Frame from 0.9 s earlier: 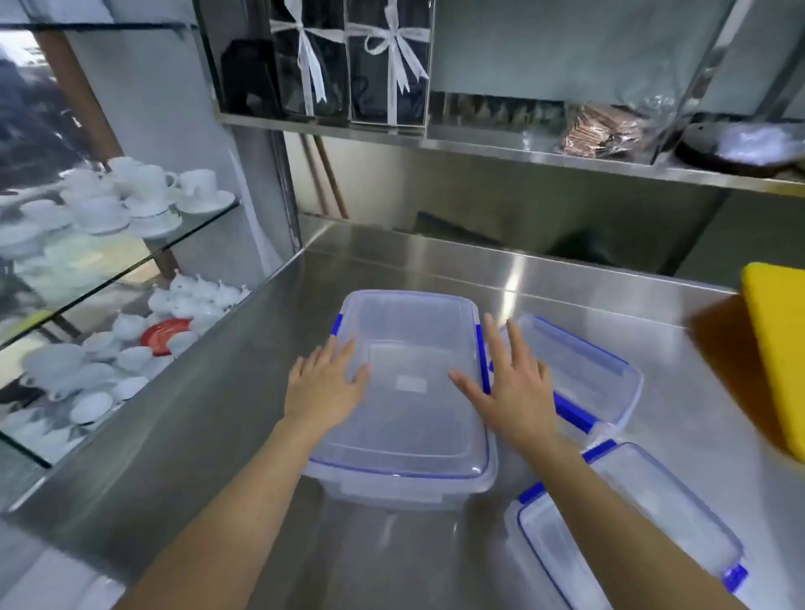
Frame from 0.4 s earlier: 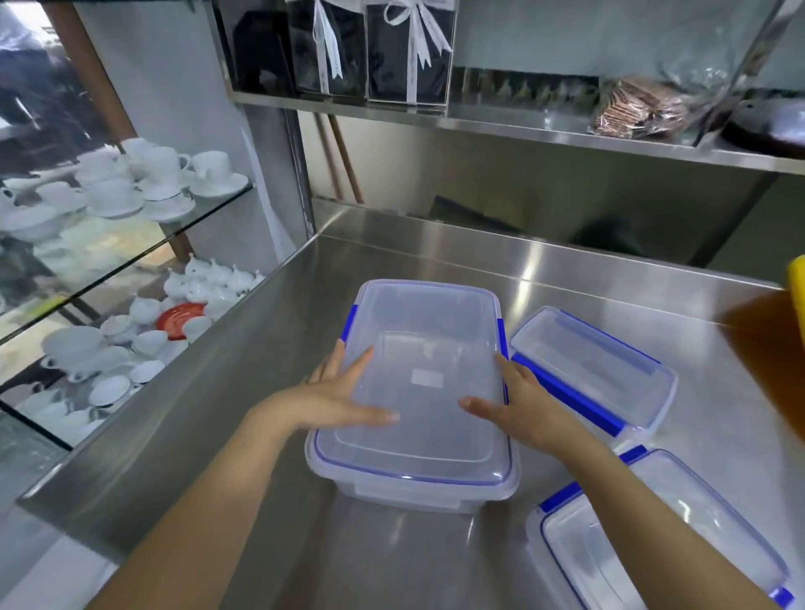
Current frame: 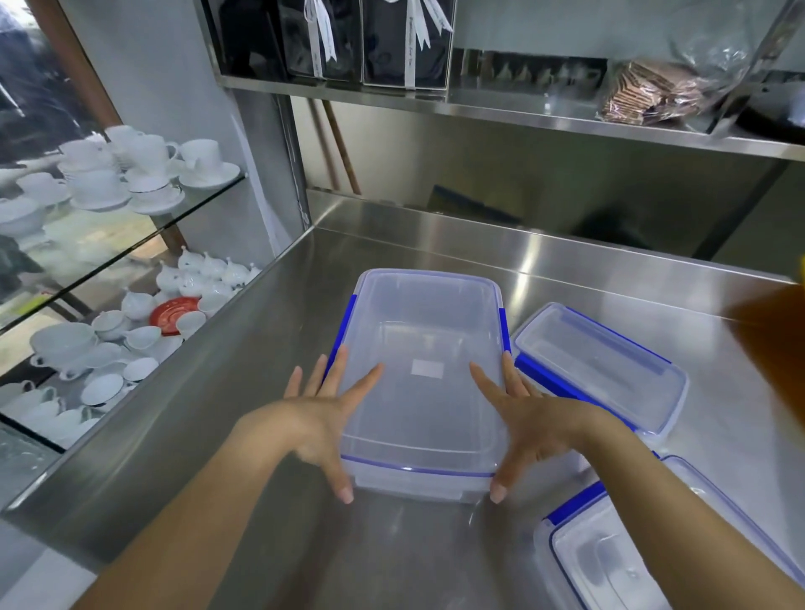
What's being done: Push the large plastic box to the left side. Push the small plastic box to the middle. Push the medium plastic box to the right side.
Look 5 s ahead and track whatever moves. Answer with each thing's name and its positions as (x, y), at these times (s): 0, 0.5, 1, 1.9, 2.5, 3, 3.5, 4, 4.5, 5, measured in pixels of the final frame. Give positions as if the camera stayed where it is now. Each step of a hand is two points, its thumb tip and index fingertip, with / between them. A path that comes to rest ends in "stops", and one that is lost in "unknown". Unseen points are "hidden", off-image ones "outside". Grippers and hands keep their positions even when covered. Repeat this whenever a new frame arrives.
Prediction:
large clear plastic box with blue clips: (423, 377) (423, 300) (422, 274) (410, 275) stops
small clear plastic box with blue clips: (600, 375) (600, 375) (600, 375) (578, 356) (569, 343) (560, 291) stops
medium clear plastic box with blue label: (667, 553) (667, 553) (667, 553) (667, 553) (667, 553) (667, 553) (667, 553) (615, 545) (640, 528) (633, 520)
left hand: (345, 501)/(382, 361) (356, 356)/(377, 286) (364, 315)/(378, 264) (594, 358)/(556, 336) (553, 386)/(549, 370) (541, 361)/(546, 297) (584, 365)/(560, 338) (650, 472)/(613, 445) (636, 482)/(587, 459) outside/(634, 467)
right hand: (490, 493)/(470, 359) (446, 366)/(461, 286) (449, 323)/(461, 266) (593, 346)/(632, 335) (586, 403)/(572, 341) (566, 335)/(583, 301) (597, 354)/(622, 318) (721, 509)/(796, 511) (732, 534)/(761, 515) outside/(695, 505)

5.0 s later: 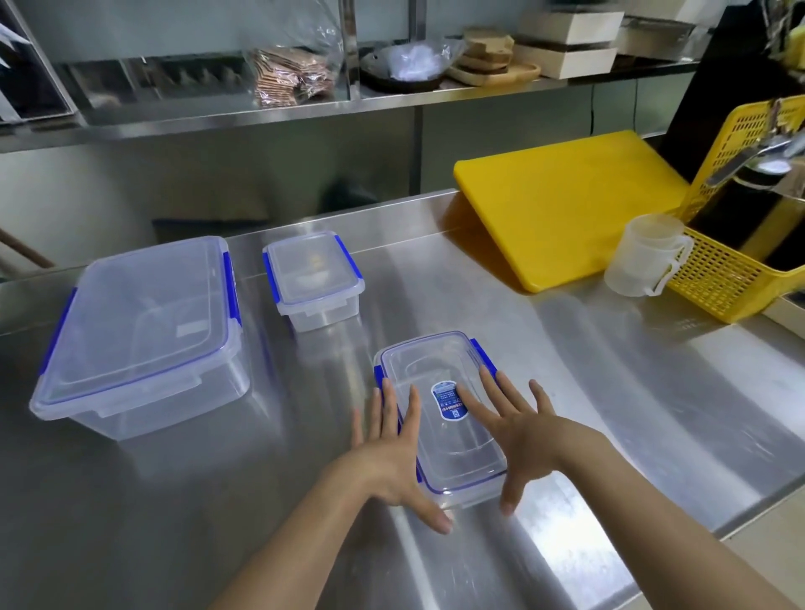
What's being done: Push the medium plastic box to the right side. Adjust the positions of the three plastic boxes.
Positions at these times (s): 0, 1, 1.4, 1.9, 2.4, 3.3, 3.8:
small clear plastic box with blue clips: (314, 277) (314, 277) (314, 277) (314, 277) (317, 268) (327, 261) (303, 259)
medium clear plastic box with blue label: (447, 413) (413, 267) (408, 256) (443, 246) stops
left hand: (453, 521)/(411, 380) (426, 324)/(399, 275) (425, 304)/(392, 264) (456, 293)/(429, 252) (338, 257)/(305, 243) (321, 276)/(278, 272) (119, 291)/(69, 283)
right hand: (491, 507)/(456, 378) (438, 293)/(432, 260) (429, 260)/(428, 247) (461, 248)/(466, 239) (408, 253)/(415, 237) (350, 288)/(356, 259) (215, 316)/(229, 288)

